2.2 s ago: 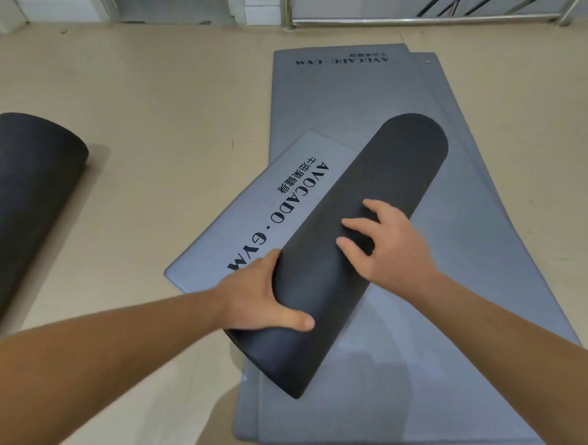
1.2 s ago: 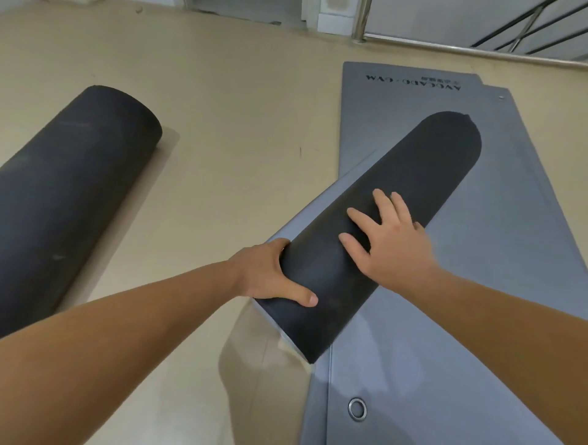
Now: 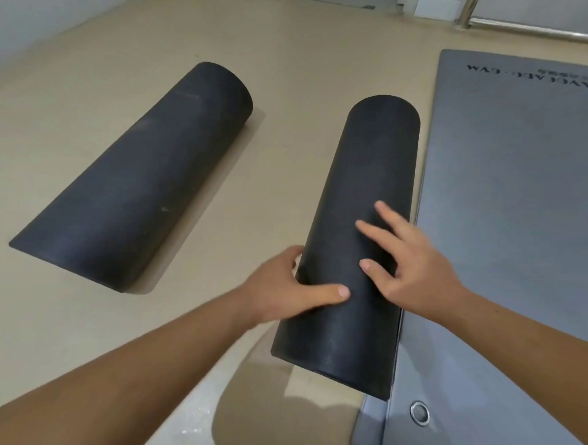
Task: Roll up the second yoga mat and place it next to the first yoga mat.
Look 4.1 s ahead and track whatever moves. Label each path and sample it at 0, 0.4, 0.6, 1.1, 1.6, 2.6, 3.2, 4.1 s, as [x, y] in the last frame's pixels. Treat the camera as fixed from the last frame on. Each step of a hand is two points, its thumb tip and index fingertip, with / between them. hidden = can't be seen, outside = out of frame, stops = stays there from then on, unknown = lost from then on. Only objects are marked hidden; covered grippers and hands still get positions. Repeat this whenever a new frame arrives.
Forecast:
black and grey-blue yoga mat: [358, 229] [350, 229] [348, 230] [256, 211] [212, 190] [205, 191] [209, 191] [220, 193]
left hand: [343, 292]/[316, 254] [327, 303]/[306, 250] [330, 305]/[304, 250] [237, 277]/[222, 236] [201, 277]/[163, 218] [205, 278]/[161, 219] [221, 265]/[206, 230] [214, 283]/[175, 222]
right hand: [362, 260]/[357, 222] [346, 258]/[370, 211] [345, 251]/[381, 208] [253, 231]/[291, 190] [187, 216]/[230, 177] [193, 244]/[201, 212] [212, 244]/[229, 204] [218, 258]/[232, 212]

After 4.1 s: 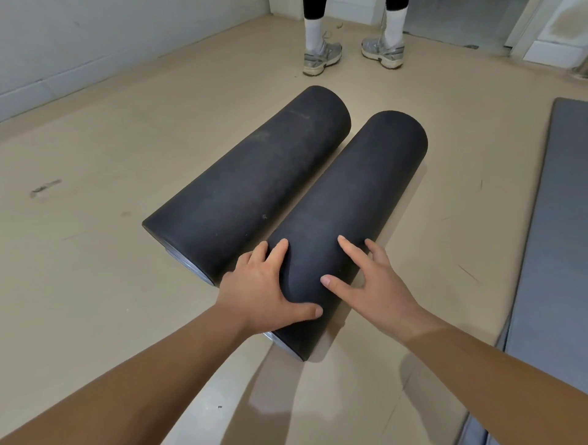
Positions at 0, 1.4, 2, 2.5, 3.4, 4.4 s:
black and grey-blue yoga mat: [338, 216] [388, 210] [459, 234] [392, 209] [349, 216] [350, 219]
left hand: [322, 303]/[287, 234] [404, 296]/[389, 281] [471, 341]/[460, 310] [379, 286]/[346, 220] [312, 281]/[288, 231] [345, 270]/[344, 246]
right hand: [325, 278]/[341, 235] [409, 278]/[410, 264] [558, 341]/[551, 339] [490, 312]/[479, 305] [321, 275]/[335, 230] [340, 271]/[363, 245]

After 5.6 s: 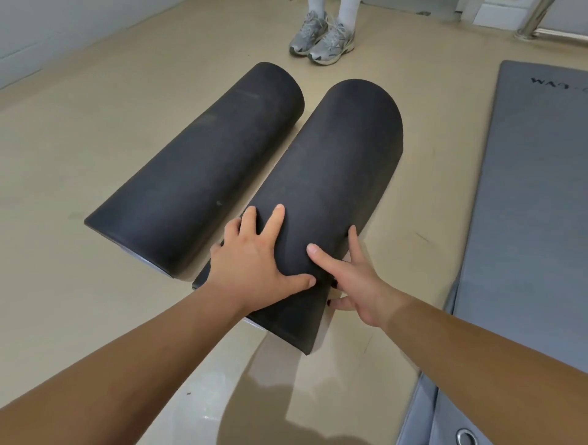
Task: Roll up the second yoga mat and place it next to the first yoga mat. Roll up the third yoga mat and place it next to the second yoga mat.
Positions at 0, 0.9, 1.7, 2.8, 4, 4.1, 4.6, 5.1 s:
black and grey-blue yoga mat: [317, 197] [304, 184] [350, 188] stops
black and grey-blue yoga mat: [533, 211] [533, 211] [533, 211] outside outside outside outside outside
left hand: [317, 273]/[281, 201] [306, 250]/[307, 224] [536, 397]/[530, 361] outside outside outside outside outside/[582, 404]
right hand: [314, 248]/[354, 229] [303, 226]/[332, 225] [586, 380]/[586, 388] outside outside outside outside outside

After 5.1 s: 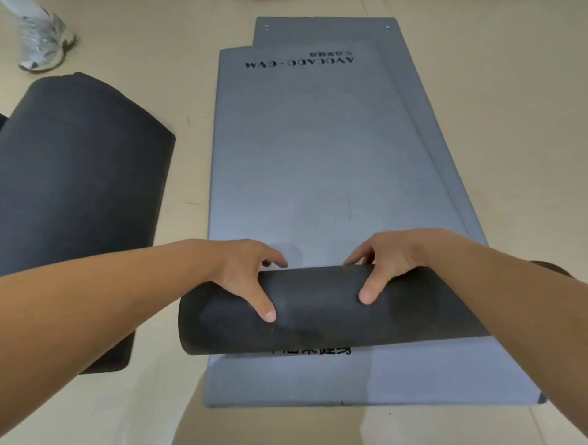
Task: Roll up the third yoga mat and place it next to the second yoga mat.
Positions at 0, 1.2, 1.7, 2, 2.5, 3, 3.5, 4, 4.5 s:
black and grey-blue yoga mat: [335, 220] [335, 224] [330, 218] [325, 211] [330, 200] [322, 231] [315, 214] [321, 203] [330, 214]
left hand: [274, 320]/[286, 272] [286, 326]/[313, 282] [281, 268]/[273, 223] [283, 314]/[283, 234] [273, 279]/[278, 218] [291, 292]/[284, 238] [266, 306]/[271, 235] [251, 305]/[267, 238] [256, 295]/[288, 225]
right hand: [364, 306]/[348, 272] [397, 337]/[361, 259] [345, 308]/[331, 235] [329, 253]/[320, 203] [331, 282]/[328, 199] [350, 283]/[320, 221] [322, 266]/[304, 213] [314, 270]/[299, 194] [338, 275]/[311, 209]

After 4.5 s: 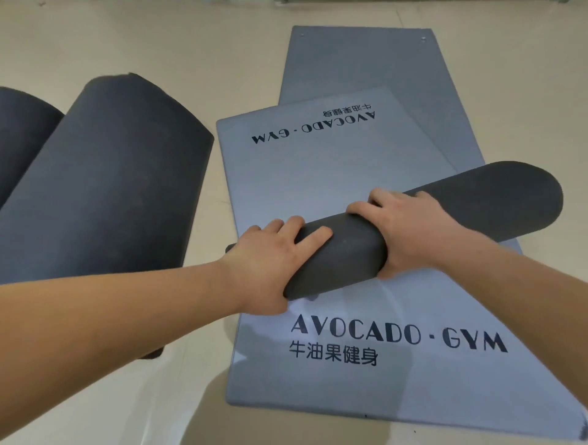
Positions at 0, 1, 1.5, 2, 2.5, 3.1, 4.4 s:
black and grey-blue yoga mat: [367, 220] [366, 211] [380, 221] [366, 211] [342, 187] [329, 193] [216, 195]
left hand: [289, 296]/[326, 228] [299, 309]/[277, 232] [333, 310]/[324, 280] [287, 278]/[278, 253] [307, 302]/[277, 225] [304, 294]/[292, 260] [201, 297]/[184, 255]
right hand: [374, 282]/[349, 214] [334, 240]/[337, 194] [376, 213]/[389, 198] [336, 236]/[344, 218] [306, 187]/[304, 174] [318, 219]/[326, 186] [183, 244]/[224, 188]

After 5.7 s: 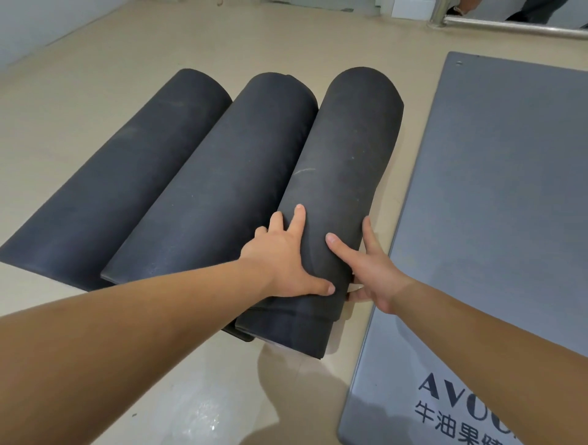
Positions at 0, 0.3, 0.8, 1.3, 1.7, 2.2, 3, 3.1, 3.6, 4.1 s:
black and grey-blue yoga mat: [505, 220] [505, 220] [505, 220] [505, 220] [505, 220] [505, 220] [545, 269] [527, 267] [527, 274] [521, 277]
left hand: [334, 288]/[304, 205] [317, 281]/[288, 200] [328, 243]/[320, 205] [417, 357]/[412, 339] outside/[484, 416] outside/[455, 438] [571, 423]/[561, 444] [553, 358]/[538, 351] [499, 401]/[563, 326] [484, 396]/[539, 323]
right hand: [327, 236]/[365, 215] [318, 231]/[362, 206] [349, 231]/[367, 220] [444, 331]/[444, 337] outside outside outside outside outside outside/[584, 327]

